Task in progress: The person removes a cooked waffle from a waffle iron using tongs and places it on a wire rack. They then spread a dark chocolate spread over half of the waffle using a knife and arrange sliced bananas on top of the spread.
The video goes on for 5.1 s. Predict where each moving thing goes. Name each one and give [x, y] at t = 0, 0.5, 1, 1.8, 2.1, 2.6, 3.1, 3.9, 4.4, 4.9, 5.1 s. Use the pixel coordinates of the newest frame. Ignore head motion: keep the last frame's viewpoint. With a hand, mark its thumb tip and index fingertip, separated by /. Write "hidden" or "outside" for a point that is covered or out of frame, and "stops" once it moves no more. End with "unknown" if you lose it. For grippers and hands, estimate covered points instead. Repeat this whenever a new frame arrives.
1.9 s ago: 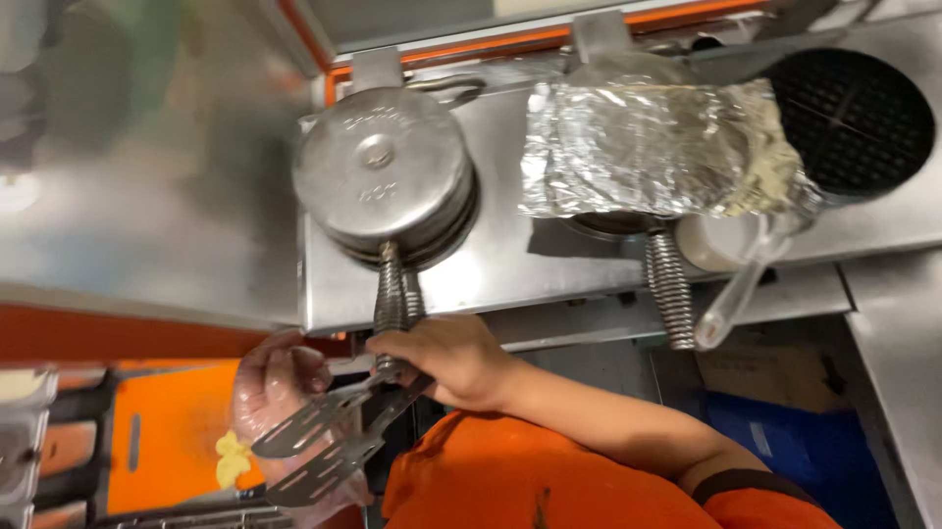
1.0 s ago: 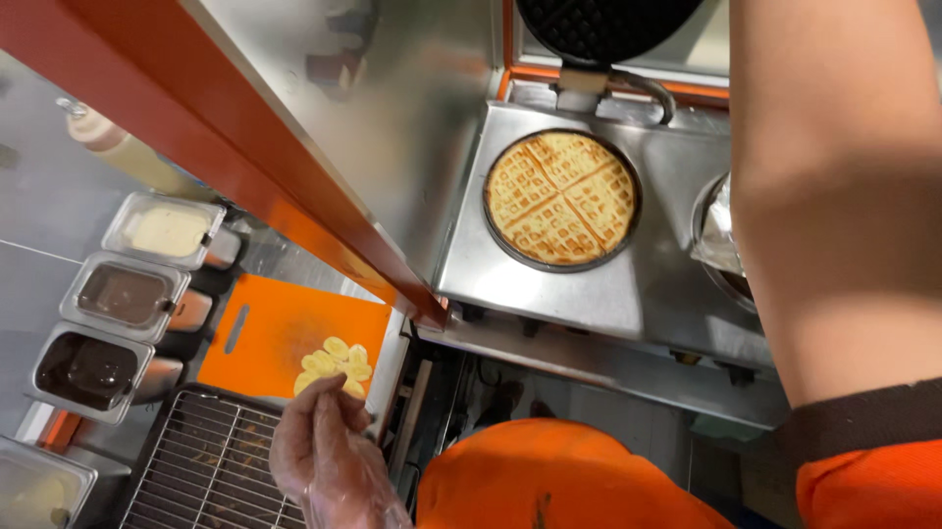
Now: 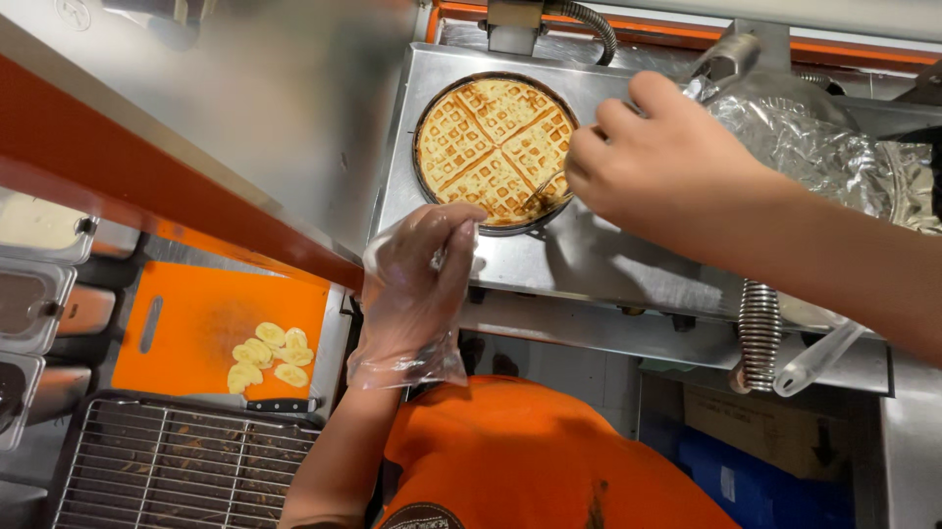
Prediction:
metal slotted tongs: [648, 125] [634, 104] [659, 69] [671, 77] [661, 81] [648, 42] [575, 31] [574, 101] [514, 102] [501, 291] [493, 397]
round golden waffle: [496, 150] [497, 147] [504, 118] [523, 126] [514, 120] [520, 96] [513, 85] [493, 124] [486, 125] [492, 163] [378, 417]
left hand: [470, 223]/[476, 214] [524, 207]/[514, 185] [524, 158]/[514, 135] [520, 175]/[519, 178] [503, 184]/[514, 185] [511, 130]/[503, 100] [481, 48]/outside [446, 152]/[436, 125] [451, 107]/[443, 86] [374, 224]/[465, 171] [261, 428]/[351, 360]
right hand: [628, 168]/[621, 167] [635, 137]/[625, 135] [656, 102]/[656, 99] [706, 92]/[685, 76] [660, 121]/[645, 113] [675, 75]/[667, 57] [571, 58]/[587, 41] [573, 127]/[591, 90] [521, 121]/[541, 97] unknown

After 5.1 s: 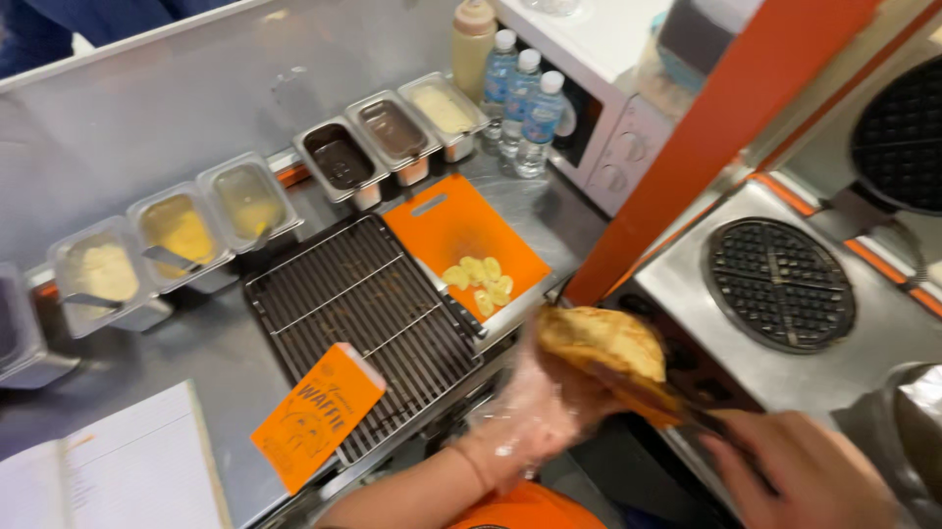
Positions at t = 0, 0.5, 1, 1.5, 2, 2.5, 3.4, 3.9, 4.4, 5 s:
metal slotted tongs: [699, 423] [444, 344] [494, 363] [471, 326] [429, 300] [507, 208] [409, 340] [413, 330] [455, 280] [411, 319]
round golden waffle: [606, 360] [382, 291] [362, 286] [371, 303] [367, 305] [498, 168] [353, 363] [355, 345] [413, 263] [354, 341]
orange paper waffle bag: [319, 416] [319, 416] [319, 416] [319, 416] [319, 416] [340, 395] [267, 428] [237, 438] stops
left hand: [531, 301]/[617, 314] [308, 267]/[368, 258] [407, 344]/[398, 302] [383, 285]/[383, 247] [377, 277]/[376, 272] [319, 360]/[288, 339] [223, 386]/[201, 380] [235, 324]/[222, 311] [326, 291]/[286, 272] [321, 334]/[319, 318]
right hand: [711, 440]/[722, 409] [459, 364]/[465, 335] [501, 378]/[502, 371] [481, 343]/[488, 327] [438, 313]/[437, 291] [509, 230]/[504, 221] [437, 331]/[434, 319] [439, 325]/[440, 317] [473, 291]/[482, 286] [417, 334]/[405, 312]

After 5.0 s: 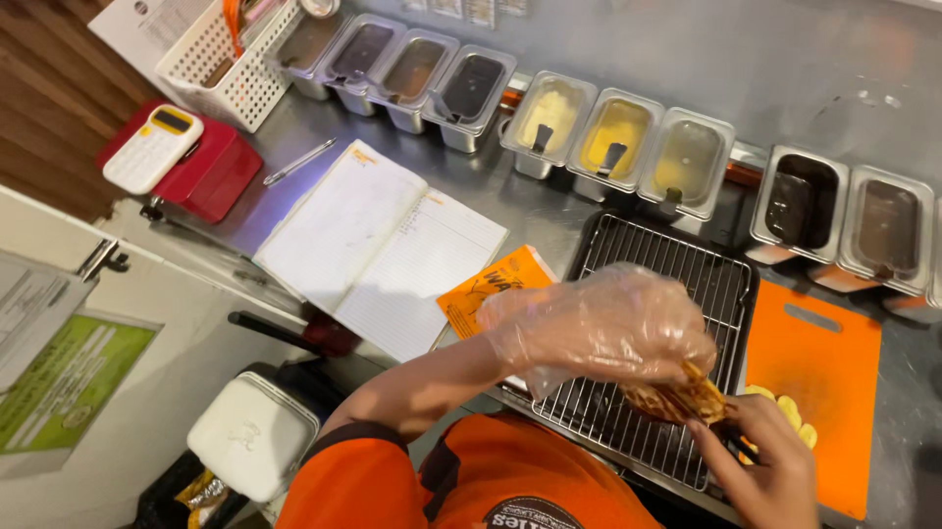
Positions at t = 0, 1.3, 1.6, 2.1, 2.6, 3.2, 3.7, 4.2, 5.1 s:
metal slotted tongs: [717, 419] [777, 416] [865, 431] outside outside outside [722, 412] [780, 428] [816, 444]
round golden waffle: [670, 389] [718, 366] [913, 357] outside outside outside [701, 338] [726, 369] [802, 373]
left hand: [687, 383]/[695, 365] [576, 266]/[582, 250] [565, 263]/[572, 246] [555, 258]/[563, 242] [571, 264]/[581, 249] [600, 261]/[610, 256] [707, 287]/[711, 286] [710, 333]/[725, 309] [610, 277]/[622, 264]
right hand: [704, 434]/[719, 409] [771, 445]/[783, 444] [846, 447]/[863, 450] outside outside outside [722, 435]/[736, 430] [787, 445]/[811, 425] [812, 466]/[826, 472]

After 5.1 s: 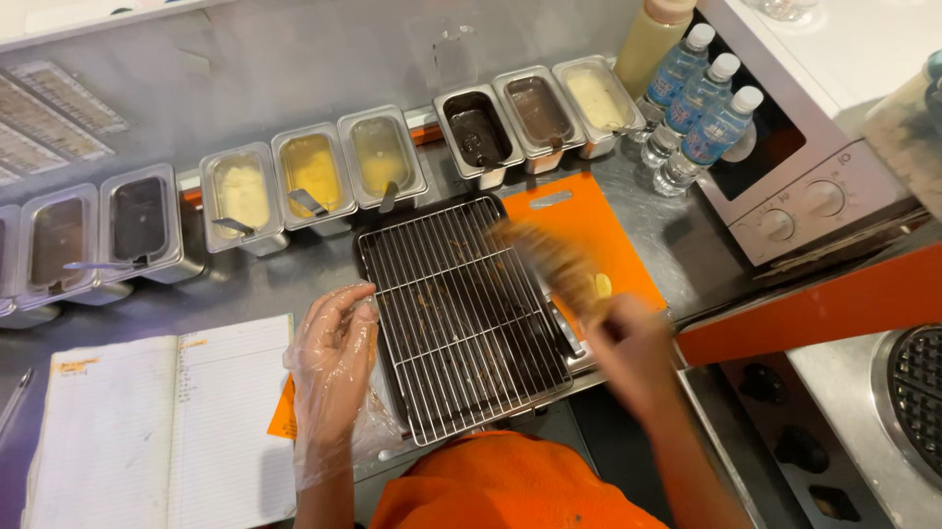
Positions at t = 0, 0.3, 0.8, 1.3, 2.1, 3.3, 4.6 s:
metal slotted tongs: [592, 306] [690, 271] [634, 295] [575, 321] [700, 264] [579, 295] [533, 320]
round golden waffle: [552, 264] [661, 209] [593, 252] [516, 313] [736, 184] [539, 248] [483, 301]
left hand: [366, 311]/[369, 291] [361, 314]/[364, 294] [362, 307]/[368, 289] [369, 307]/[373, 290] [351, 309]/[354, 293] [353, 297]/[358, 284] [415, 307]/[426, 285]
right hand: [599, 323]/[609, 319] [668, 287]/[682, 283] [631, 314]/[642, 312] [585, 342]/[592, 335] [680, 276]/[693, 277] [587, 315]/[593, 310] [558, 333]/[563, 333]

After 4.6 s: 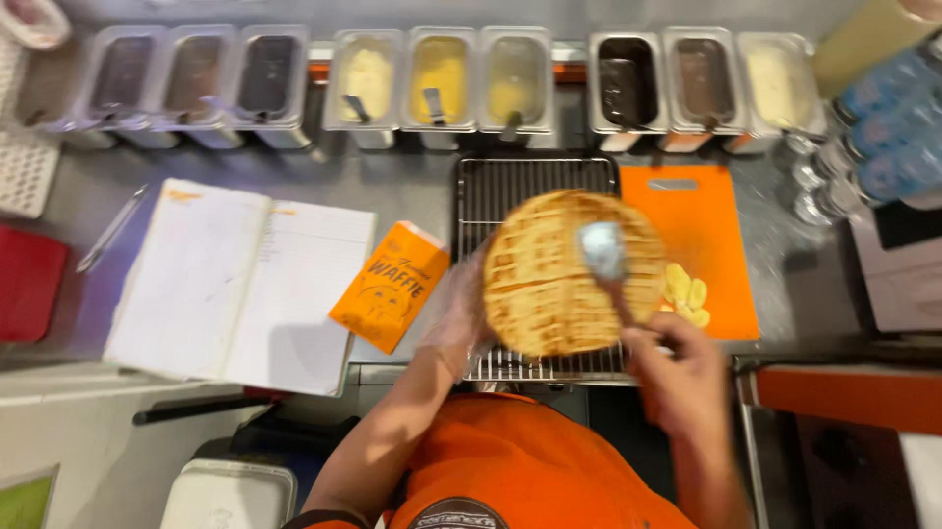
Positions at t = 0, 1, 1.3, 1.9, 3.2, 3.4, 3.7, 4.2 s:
metal slotted tongs: [624, 312] [705, 249] [716, 235] stops
round golden waffle: [574, 273] [500, 296] [501, 292] [497, 259] [583, 148] [574, 187] [553, 248] [551, 279]
chocolate-coated spreading knife: [626, 125] [626, 125] [626, 125] [649, 123] [711, 132] [678, 174] [653, 289] [608, 313]
left hand: [506, 257]/[523, 238] [491, 313]/[497, 295] [484, 279]/[499, 268] [467, 255]/[485, 241] [555, 110]/[582, 112] [534, 148]/[567, 152] [530, 188]/[562, 202] [566, 242]/[575, 216]
right hand: [639, 333]/[644, 334] [701, 265]/[715, 245] [668, 194]/[690, 144] [657, 131]/[657, 135] [713, 159]/[704, 162] [690, 245]/[686, 217] [672, 350]/[671, 329] [621, 366]/[616, 339]

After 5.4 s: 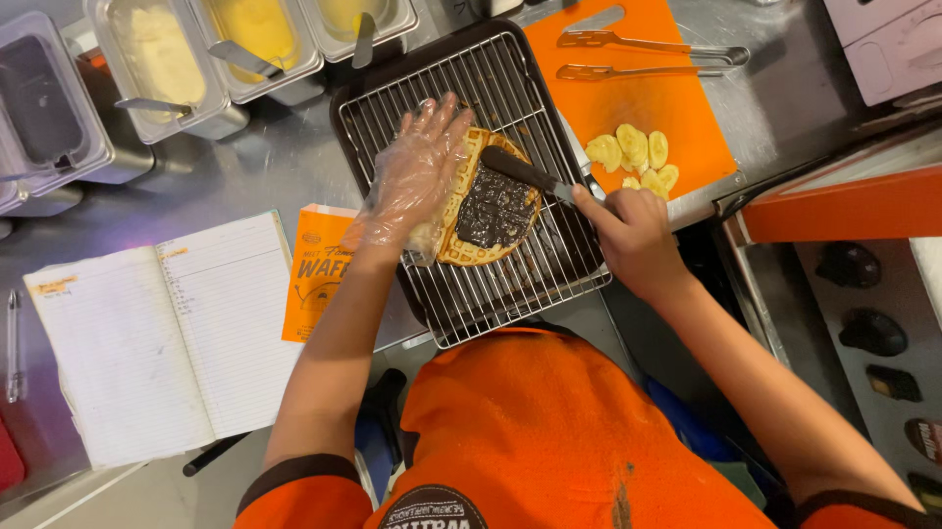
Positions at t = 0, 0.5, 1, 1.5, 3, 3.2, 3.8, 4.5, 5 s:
chocolate-coated spreading knife: [548, 182] [544, 188] [552, 235] [502, 269] hidden hidden hidden hidden hidden
black-handled kitchen knife: [586, 173] [586, 173] [586, 173] [586, 173] [586, 173] [586, 173] [613, 186] [666, 269] [682, 265]
left hand: [462, 146]/[468, 110] [461, 147]/[468, 111] [458, 142]/[466, 108] [459, 145]/[466, 111] [448, 131]/[452, 110] [452, 131]/[457, 110] [476, 87]/[488, 72] [618, 189]/[631, 180] [646, 171]/[643, 174]
right hand: [602, 226]/[576, 196] [598, 219]/[570, 193] [598, 274]/[578, 239] [561, 308]/[529, 279] outside [667, 120]/[670, 114] [624, 244]/[625, 210] [678, 320]/[661, 297] [697, 319]/[682, 294]

